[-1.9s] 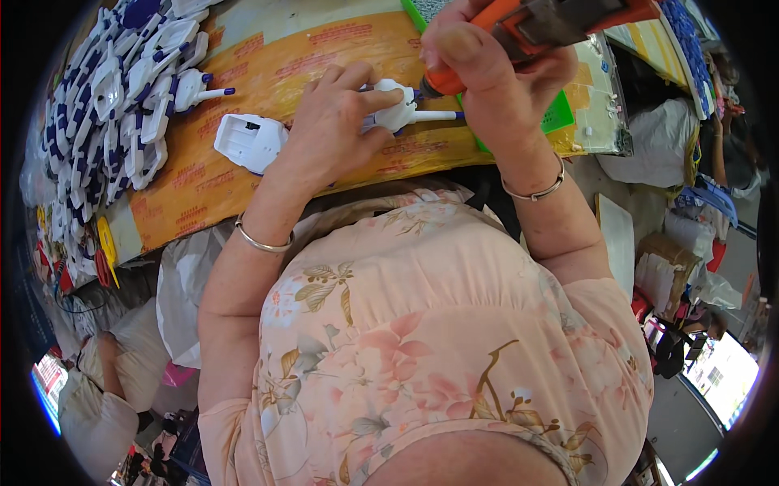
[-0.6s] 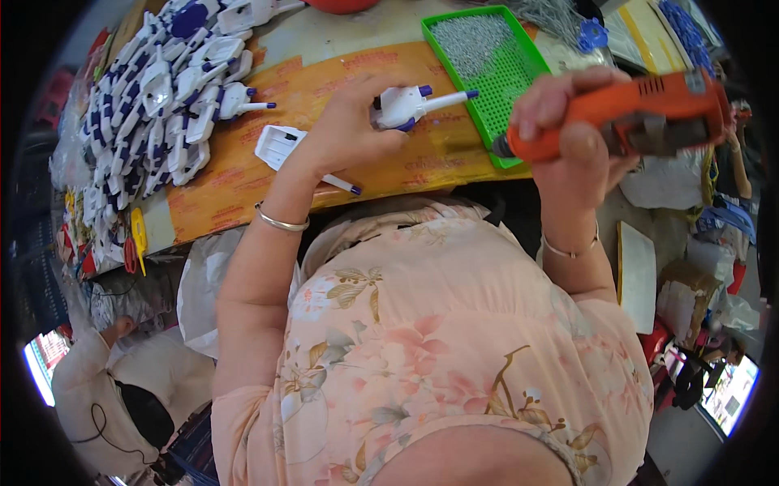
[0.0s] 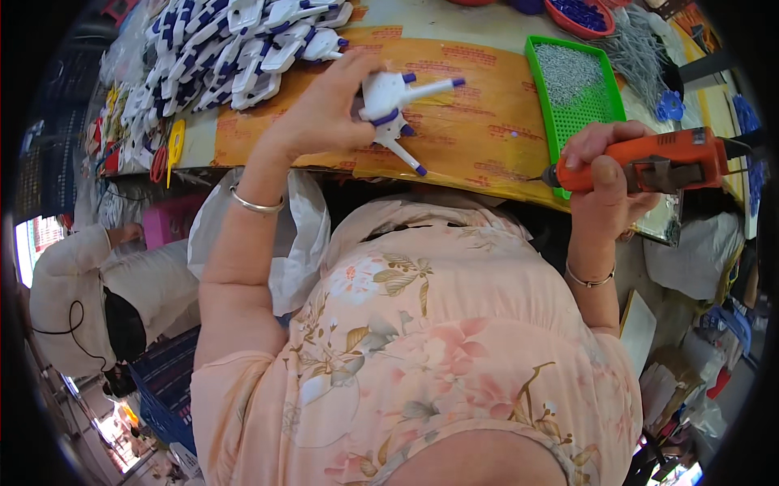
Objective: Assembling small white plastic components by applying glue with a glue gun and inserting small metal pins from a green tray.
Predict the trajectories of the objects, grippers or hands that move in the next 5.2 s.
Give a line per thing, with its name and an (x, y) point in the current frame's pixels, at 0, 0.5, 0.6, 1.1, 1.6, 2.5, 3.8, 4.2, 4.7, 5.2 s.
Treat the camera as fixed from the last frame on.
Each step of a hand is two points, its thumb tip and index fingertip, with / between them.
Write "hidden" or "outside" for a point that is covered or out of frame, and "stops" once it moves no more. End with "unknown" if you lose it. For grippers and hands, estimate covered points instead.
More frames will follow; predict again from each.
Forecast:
orange electric screwdriver: (645, 164) (639, 167) (639, 161) (611, 139) (611, 144) (624, 142) (646, 124) (642, 120) (651, 119) (623, 114)
white plastic housing with purple tips: (382, 94) (327, 118) (256, 146) (298, 227) hidden hidden hidden hidden hidden hidden
white plastic housing with purple tips: (387, 129) (352, 137) (284, 154) (301, 242) hidden hidden hidden hidden hidden hidden
white plastic housing with purple tips: hidden hidden hidden hidden hidden (356, 54) (474, 151) (474, 151) (475, 151) (482, 153)
white plastic housing with purple tips: hidden hidden hidden hidden hidden (260, 87) (282, 80) stops
left hand: (367, 121)/(387, 70) (331, 161)/(331, 96) (279, 191)/(270, 123) (291, 237)/(278, 209) (251, 58)/(230, 56) (361, 78)/(342, 43) (466, 177)/(485, 123) (464, 179)/(484, 123) (467, 173)/(482, 128) (474, 175)/(488, 131)
right hand: (582, 157)/(615, 123) (595, 154)/(615, 125) (601, 151)/(614, 124) (563, 136)/(590, 111) (557, 141)/(586, 111) (559, 139)/(593, 110) (610, 99)/(636, 95) (602, 90)/(629, 90) (613, 91)/(635, 85) (534, 92)/(579, 61)

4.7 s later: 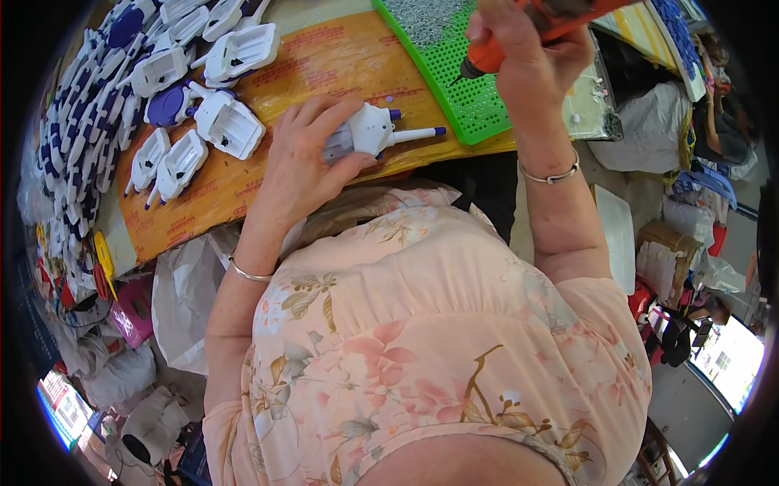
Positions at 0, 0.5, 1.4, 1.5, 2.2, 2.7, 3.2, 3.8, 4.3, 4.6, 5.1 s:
orange electric screwdriver: (545, 19) (501, 27) (482, 30) (489, 31) (537, 49) (541, 59) (499, 25) (457, 39) (479, 35) (561, 18) (527, 18)
white plastic housing with purple tips: (360, 132) (368, 131) (367, 130) (368, 131) (362, 123) (365, 126) (367, 130) (368, 130) (366, 128) (345, 138) (364, 126)
left hand: (362, 158)/(357, 105) (370, 157)/(365, 106) (371, 158)/(366, 104) (371, 158)/(366, 104) (383, 148)/(381, 132) (388, 152)/(375, 143) (368, 157)/(372, 110) (369, 155)/(372, 109) (371, 153)/(369, 102) (364, 121)/(322, 84) (352, 138)/(321, 110)
right hand: (485, 5)/outside (375, 51)/outside (374, 61)/(413, 2) (374, 49)/(411, 1) outside (431, 16)/outside (386, 47)/(421, 2) (355, 74)/(390, 18) (398, 58)/(420, 22) (521, 0)/outside (472, 2)/outside

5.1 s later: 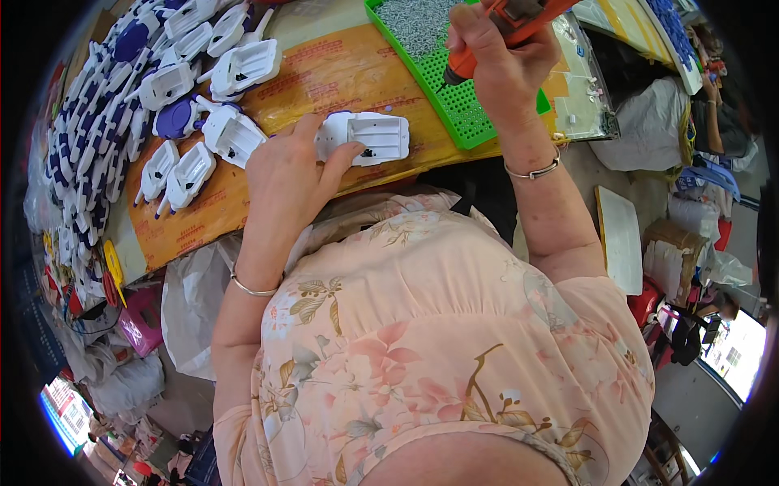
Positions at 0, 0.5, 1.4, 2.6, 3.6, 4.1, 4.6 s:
orange electric screwdriver: (509, 22) (500, 21) (434, 28) (415, 39) (508, 27) (528, 39) (475, 44)
white plastic housing with purple tips: (363, 137) (370, 136) (374, 134) (376, 133) (374, 129) (381, 123) (381, 125)
left hand: (352, 149)/(321, 123) (358, 164)/(352, 112) (371, 163)/(367, 112) (371, 161)/(366, 112) (363, 163)/(364, 145) (372, 154)/(376, 137) (378, 156)/(385, 138)
right hand: (454, 11)/(482, 3) (464, 30)/(491, 20) (363, 65)/(393, 18) (352, 58)/(384, 26) (445, 23)/(474, 23) (414, 57)/(465, 2) (365, 73)/(405, 16)

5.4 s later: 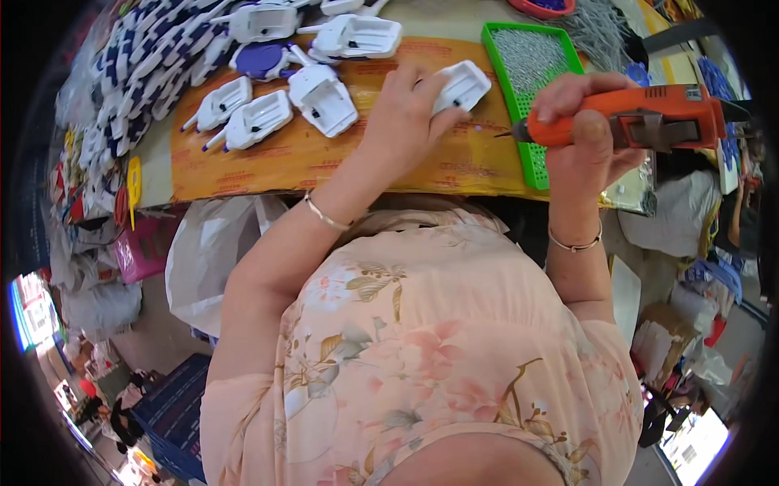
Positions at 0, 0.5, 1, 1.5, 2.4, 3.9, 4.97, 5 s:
orange electric screwdriver: (627, 119) (654, 143) (653, 136) (653, 135) (653, 132) (563, 88) (625, 133) (625, 133)
white plastic housing with purple tips: (323, 98) (326, 110) (329, 114) (463, 152) stops
left hand: (452, 123)/(448, 90) (301, 120)/(328, 87) (302, 131)/(326, 87) (439, 180)/(449, 122) (434, 177)/(451, 122) (441, 181)/(455, 128) (453, 160)/(452, 154) (453, 160)/(452, 155)
right hand: (562, 107)/(584, 70) (607, 124)/(630, 100) (615, 118)/(626, 100) unknown

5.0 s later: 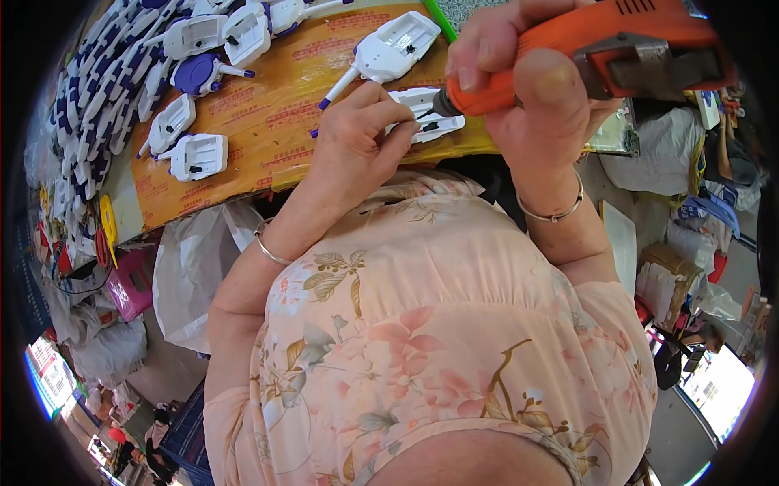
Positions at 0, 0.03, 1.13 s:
orange electric screwdriver: (590, 61) (590, 60) (510, 25)
left hand: (410, 129)/(408, 124) (410, 129)/(408, 124) (402, 148)/(408, 108)
right hand: (505, 15)/outside (502, 15)/outside (422, 25)/(458, 3)

